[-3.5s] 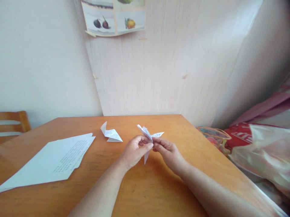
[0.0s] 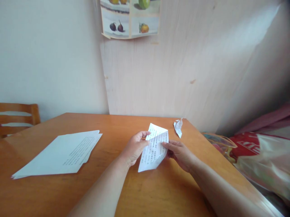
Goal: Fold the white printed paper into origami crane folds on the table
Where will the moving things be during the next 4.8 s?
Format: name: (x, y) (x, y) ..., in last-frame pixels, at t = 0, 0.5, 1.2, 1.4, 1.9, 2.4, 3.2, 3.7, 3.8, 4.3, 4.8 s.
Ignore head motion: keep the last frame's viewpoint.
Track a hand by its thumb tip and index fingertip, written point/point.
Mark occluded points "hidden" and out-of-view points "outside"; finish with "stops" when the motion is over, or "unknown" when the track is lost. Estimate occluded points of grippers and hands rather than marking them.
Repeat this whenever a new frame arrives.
creased square of printed paper: (154, 148) (160, 155) (160, 170) (160, 161) (155, 146) (156, 153) (155, 177) (155, 180) (156, 180) (155, 168) (153, 167)
left hand: (152, 142)/(151, 135) (155, 140)/(152, 139) (155, 143)/(152, 144) (147, 141)/(147, 142) (139, 135)/(137, 134) (133, 129)/(133, 130) (137, 159)/(139, 149) (123, 185)/(135, 174) (128, 185)/(137, 176) (131, 173)/(131, 168) (131, 172)/(129, 155)
right hand: (163, 144)/(160, 147) (161, 149)/(159, 151) (157, 156)/(161, 161) (162, 145)/(165, 153) (171, 137)/(173, 142) (170, 141)/(172, 146) (164, 147)/(161, 143) (186, 178)/(171, 169) (187, 183)/(172, 171) (176, 170)/(176, 173) (175, 168)/(175, 152)

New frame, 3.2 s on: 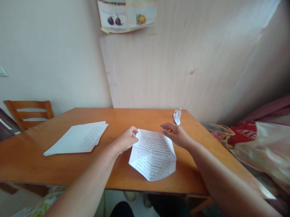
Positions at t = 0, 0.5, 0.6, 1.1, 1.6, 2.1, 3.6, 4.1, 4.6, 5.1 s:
creased square of printed paper: (153, 154) (152, 154) (153, 154) (153, 146) (152, 147) (152, 148) (157, 154) (156, 163) stops
left hand: (138, 141)/(140, 134) (127, 160)/(137, 153) (131, 160)/(138, 154) (133, 152)/(134, 149) (134, 152)/(132, 139) (148, 156)/(155, 149) (146, 157)/(151, 154) (148, 161)/(150, 157) (146, 159)/(150, 156) (144, 159)/(149, 156)
right hand: (161, 132)/(159, 129) (179, 155)/(167, 149) (179, 159)/(167, 150) (171, 150)/(171, 152) (170, 149)/(171, 137) (169, 150)/(167, 143) (167, 185)/(164, 170) (165, 201)/(161, 190) (167, 195)/(162, 185) (167, 195)/(161, 186)

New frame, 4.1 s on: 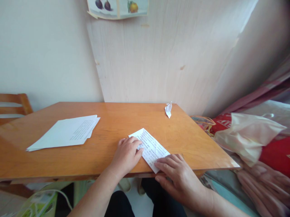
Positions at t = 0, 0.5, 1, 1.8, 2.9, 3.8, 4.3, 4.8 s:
creased square of printed paper: (150, 149) (149, 149) (148, 149) (149, 149) (149, 148) (146, 143) stops
right hand: (158, 178)/(155, 171) (160, 174)/(155, 167) (160, 174)/(155, 167) (159, 177)/(156, 171) (161, 172)/(156, 167) (161, 144)/(163, 150) (160, 144)/(162, 148) (161, 145)/(162, 146)

